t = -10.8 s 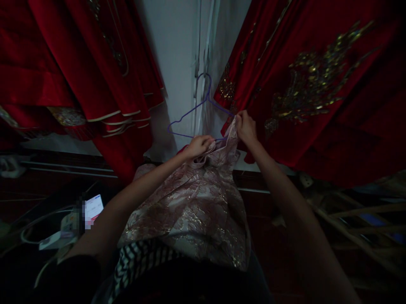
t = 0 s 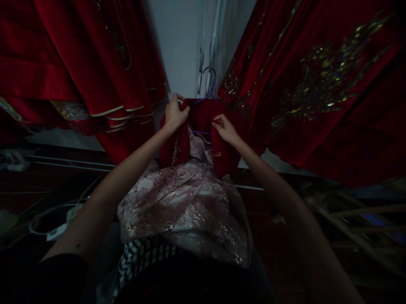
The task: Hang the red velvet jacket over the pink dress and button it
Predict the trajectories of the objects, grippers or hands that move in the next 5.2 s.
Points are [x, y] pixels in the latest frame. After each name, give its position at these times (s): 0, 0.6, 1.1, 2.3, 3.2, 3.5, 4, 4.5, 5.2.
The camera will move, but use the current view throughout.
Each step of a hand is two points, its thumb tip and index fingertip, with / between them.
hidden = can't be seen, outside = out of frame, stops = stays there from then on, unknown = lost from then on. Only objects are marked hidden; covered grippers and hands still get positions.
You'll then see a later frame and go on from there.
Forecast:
red velvet jacket: [204, 122] [204, 138] [205, 142] [206, 137] [208, 134] [208, 136] [206, 134] stops
left hand: [189, 110]/[187, 101] [201, 139]/[202, 129] [200, 139]/[203, 136] [209, 137]/[207, 138] [208, 130]/[213, 135] [205, 141]/[206, 139] [194, 145]/[190, 141] stops
right hand: [212, 124]/[213, 122] [207, 132]/[210, 130] [207, 134]/[207, 131] [210, 137]/[211, 131] [222, 153]/[219, 147] [214, 159]/[210, 153] [202, 143]/[200, 141] [197, 139]/[195, 139] [197, 140]/[193, 141]

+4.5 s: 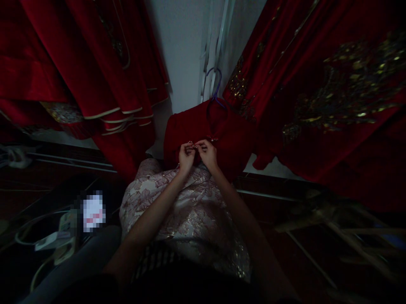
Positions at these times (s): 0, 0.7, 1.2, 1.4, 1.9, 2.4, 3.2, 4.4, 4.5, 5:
left hand: [194, 149]/[192, 145] [193, 148]/[193, 146] [193, 149]/[192, 146] [194, 149]/[193, 146] [193, 162]/[191, 158] [193, 167]/[189, 157] [194, 166]/[194, 166] [191, 170]/[189, 164] stops
right hand: [199, 145]/[197, 145] [198, 147]/[195, 147] [198, 147]/[195, 146] [198, 147]/[195, 146] [200, 154]/[198, 152] [208, 168]/[209, 162] [218, 164]/[215, 160] [197, 171]/[193, 170] [197, 171]/[194, 170] [196, 169]/[192, 167]

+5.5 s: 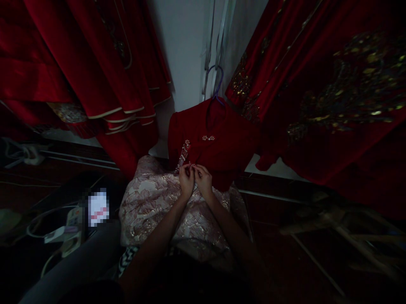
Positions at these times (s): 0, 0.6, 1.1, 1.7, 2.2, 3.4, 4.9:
left hand: [191, 168]/[190, 166] [192, 168]/[191, 167] [192, 168]/[191, 165] [192, 168]/[191, 167] [192, 168]/[191, 166] [189, 164]/[189, 164] [198, 147]/[197, 149]
right hand: [197, 170]/[192, 166] [197, 170]/[192, 166] [199, 172]/[198, 170] [198, 172]/[197, 169] [198, 172]/[197, 169] [198, 170]/[197, 163] [206, 176]/[204, 170]

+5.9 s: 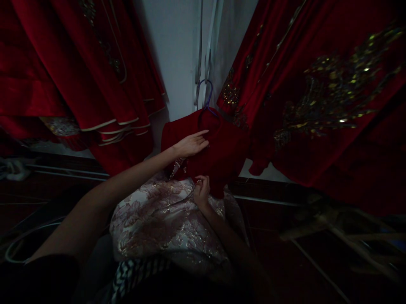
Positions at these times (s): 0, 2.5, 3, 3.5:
pink brocade dress: [178, 215] [183, 200] [183, 202] [185, 202]
red velvet jacket: [207, 154] [161, 179] stops
left hand: [205, 146]/[203, 147] [169, 177]/[168, 176] [179, 129]/[179, 134] [175, 151]/[173, 156]
right hand: [200, 185]/[196, 179] [240, 134]/[239, 134] [243, 130]/[241, 130] [238, 151]/[238, 152]

